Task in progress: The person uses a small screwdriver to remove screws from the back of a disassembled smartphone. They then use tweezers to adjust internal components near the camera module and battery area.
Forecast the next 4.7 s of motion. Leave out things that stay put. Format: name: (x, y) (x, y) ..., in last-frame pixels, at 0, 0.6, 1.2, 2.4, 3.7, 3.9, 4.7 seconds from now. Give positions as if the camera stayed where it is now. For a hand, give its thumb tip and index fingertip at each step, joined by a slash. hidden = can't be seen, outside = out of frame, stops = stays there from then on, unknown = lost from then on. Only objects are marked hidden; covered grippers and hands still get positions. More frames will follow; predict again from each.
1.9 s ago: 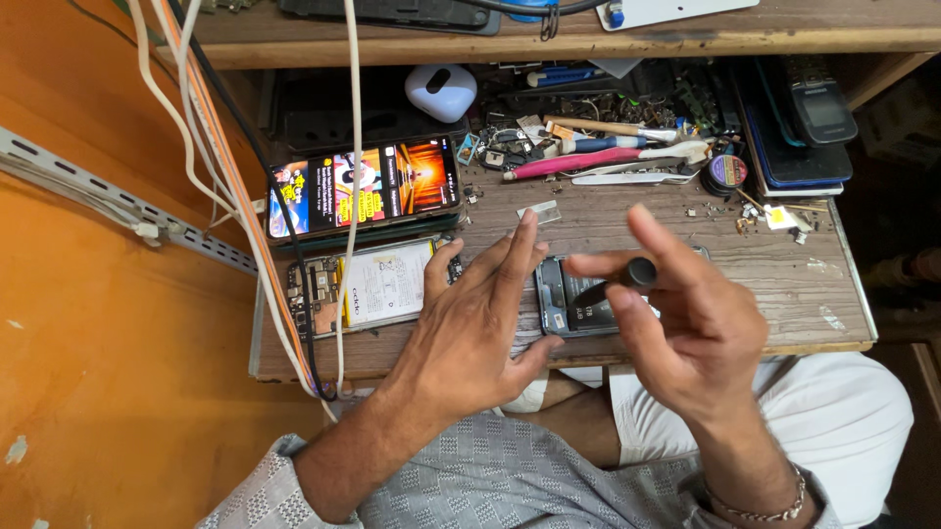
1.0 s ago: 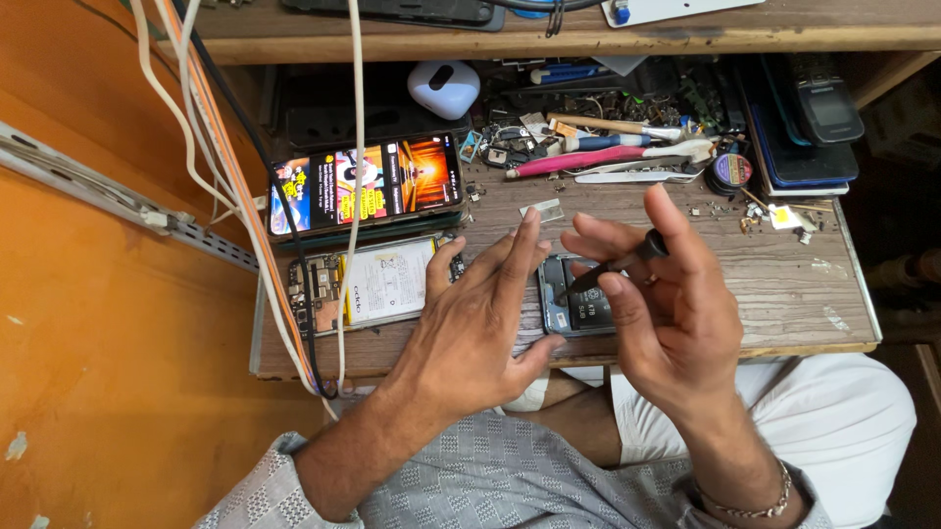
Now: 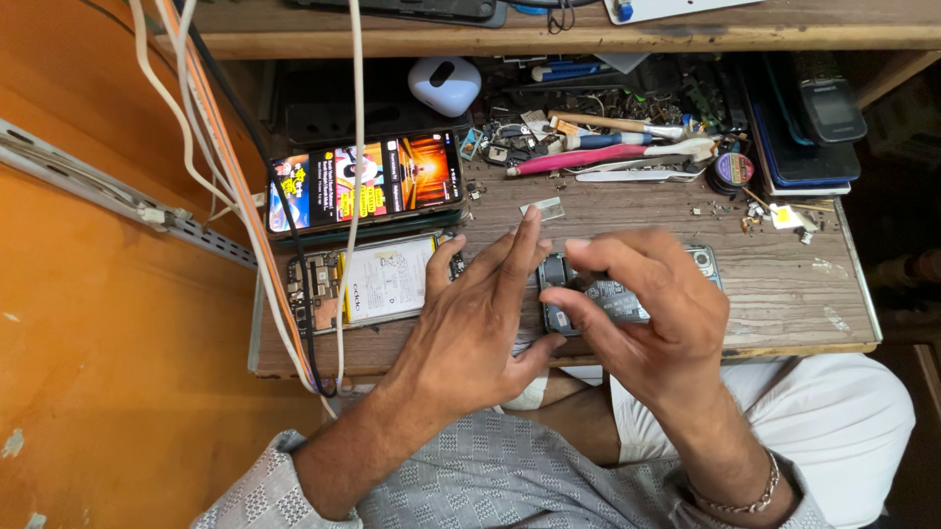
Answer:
small black screwdriver: (581, 282) (572, 283) hidden (597, 274) (612, 249) (609, 250) (572, 267)
right hand: (550, 292)/(582, 243) (587, 280)/(576, 232) (576, 275)/(576, 222) (601, 280)/(613, 207) (607, 257)/(651, 178) (601, 255)/(641, 177) (571, 254)/(559, 202)

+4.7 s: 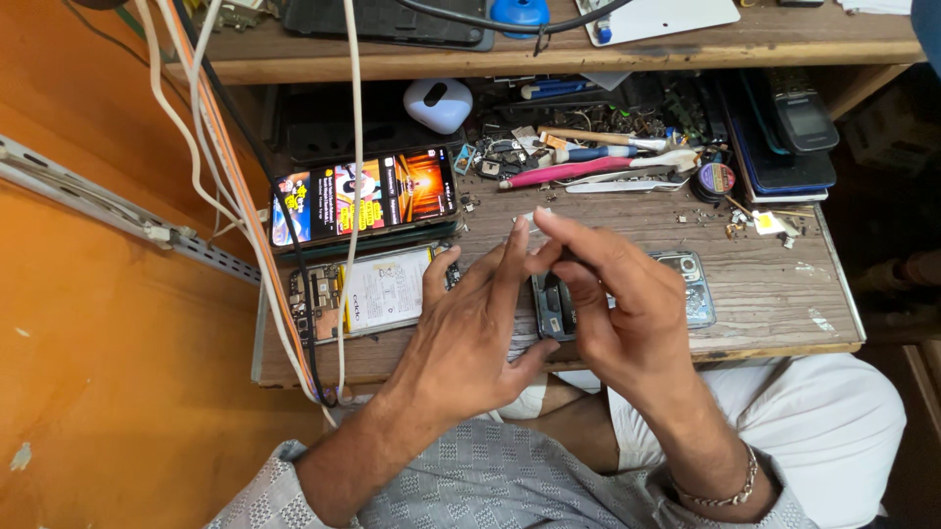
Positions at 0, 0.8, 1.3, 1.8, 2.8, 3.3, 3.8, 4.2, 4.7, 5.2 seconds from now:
small black screwdriver: (559, 270) (575, 262) (574, 253) (577, 254) (594, 242) (602, 228) (592, 229) (571, 242) (578, 230) (581, 227)
right hand: (558, 259)/(544, 209) (578, 255)/(578, 198) (560, 273)/(578, 206) (572, 258)/(591, 181) (588, 250)/(630, 166) (601, 232)/(651, 150) (582, 232)/(616, 160) (558, 237)/(566, 194) (587, 229)/(584, 168) (568, 231)/(582, 160)

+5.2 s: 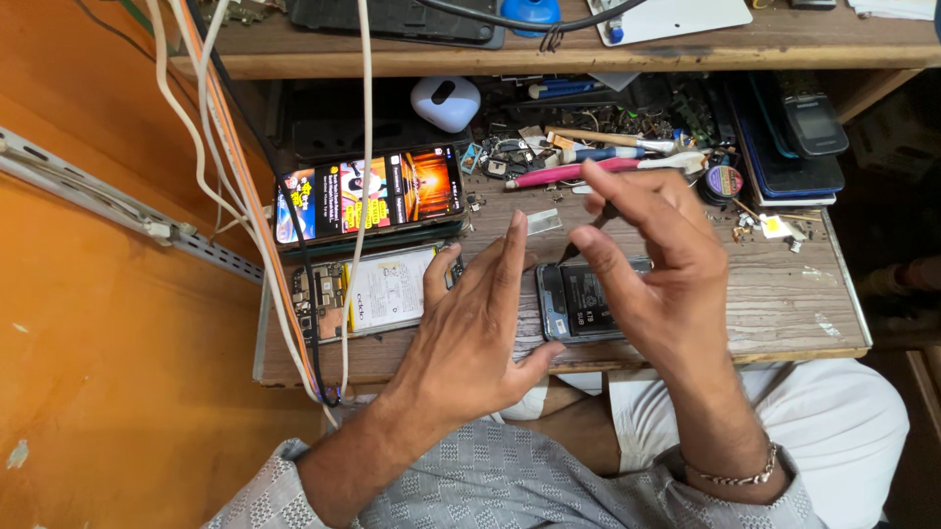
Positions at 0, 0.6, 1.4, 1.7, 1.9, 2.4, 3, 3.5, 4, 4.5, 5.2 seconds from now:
small black screwdriver: (590, 231) (590, 231) (593, 225) (595, 227) (598, 226) (597, 230) (585, 233) (584, 233) (572, 244) (560, 254) (592, 236)
right hand: (576, 235)/(592, 165) (596, 225)/(607, 157) (588, 234)/(609, 158) (605, 226)/(623, 153) (605, 220)/(636, 145) (576, 237)/(608, 157) (579, 236)/(619, 159) (576, 235)/(612, 159) (571, 245)/(590, 170) (570, 265)/(555, 197) (588, 236)/(630, 158)

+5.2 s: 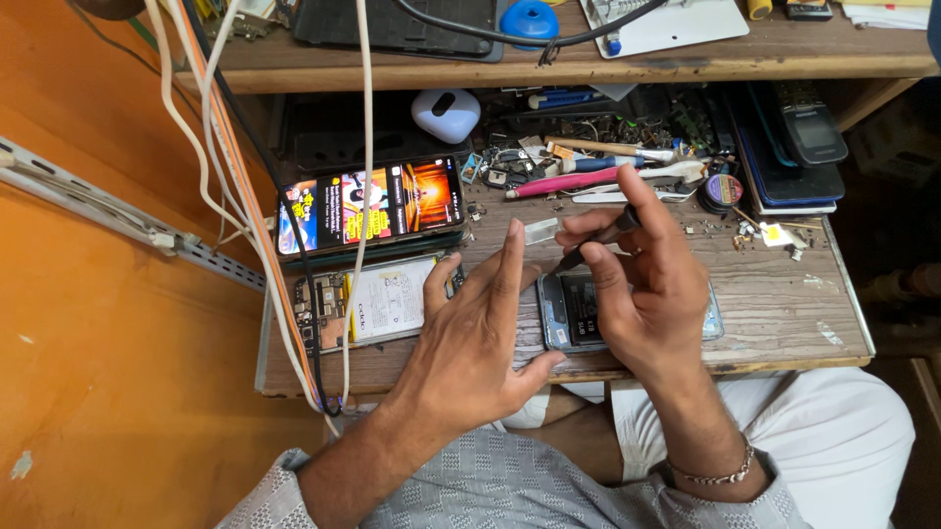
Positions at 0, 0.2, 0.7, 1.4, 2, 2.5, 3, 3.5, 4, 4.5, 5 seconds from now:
small black screwdriver: (591, 244) (589, 244) (589, 246) (591, 246) (559, 261) (565, 252) (575, 244) (574, 244) (574, 241) (564, 256) hidden
right hand: (587, 244)/(628, 168) (584, 240)/(624, 167) (585, 241)/(631, 171) (582, 244)/(631, 175) (567, 256)/(561, 212) (571, 251)/(574, 188) (579, 230)/(592, 166) (586, 240)/(589, 173) (579, 230)/(598, 158) (564, 248)/(570, 185) (588, 269)/(579, 241)

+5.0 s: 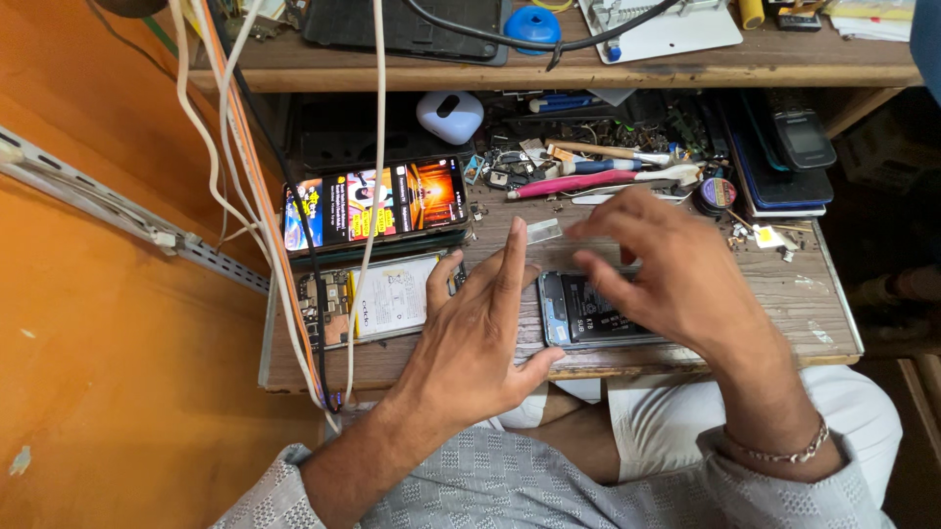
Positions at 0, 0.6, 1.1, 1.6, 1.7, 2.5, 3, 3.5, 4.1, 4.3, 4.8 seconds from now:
right hand: (589, 267)/(580, 240) (558, 286)/(569, 271) (605, 222)/(610, 216) (552, 288)/(554, 274) (550, 286)/(557, 272) (599, 231)/(613, 221) (638, 208)/(642, 198) (577, 312)/(575, 291) (560, 308)/(571, 289) (557, 314)/(573, 291) (560, 315)/(565, 291)

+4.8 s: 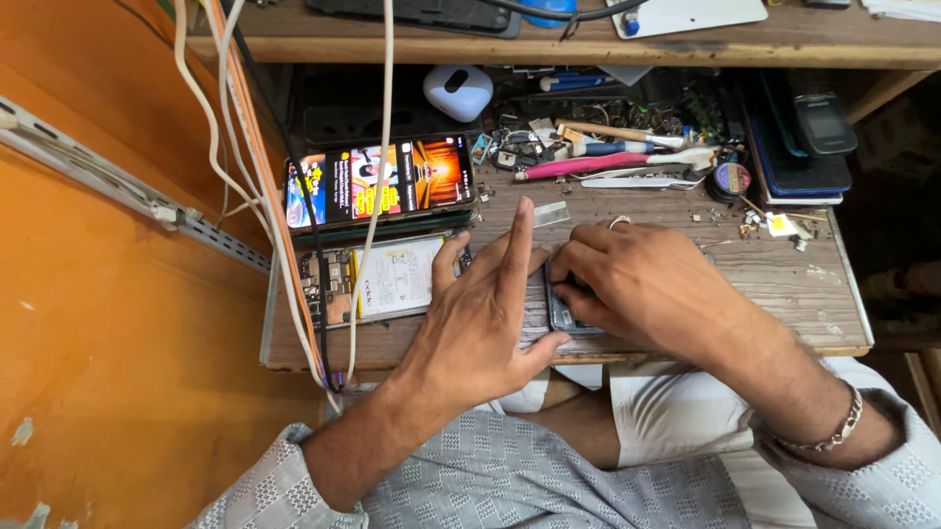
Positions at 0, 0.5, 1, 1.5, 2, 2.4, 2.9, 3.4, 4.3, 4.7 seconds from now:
metal tweezers: (640, 182) (640, 182) (640, 182) (640, 182) (664, 191) (797, 145) (694, 256) (652, 292) (629, 270) (650, 275)
right hand: (568, 301)/(573, 276) (568, 297)/(590, 271) (644, 241)/(611, 220) (686, 196)/(685, 177) (715, 192)/(704, 174) (740, 212)/(744, 181) (639, 293)/(638, 269) (608, 316)/(603, 309) (606, 301)/(602, 289) (605, 312)/(608, 292)

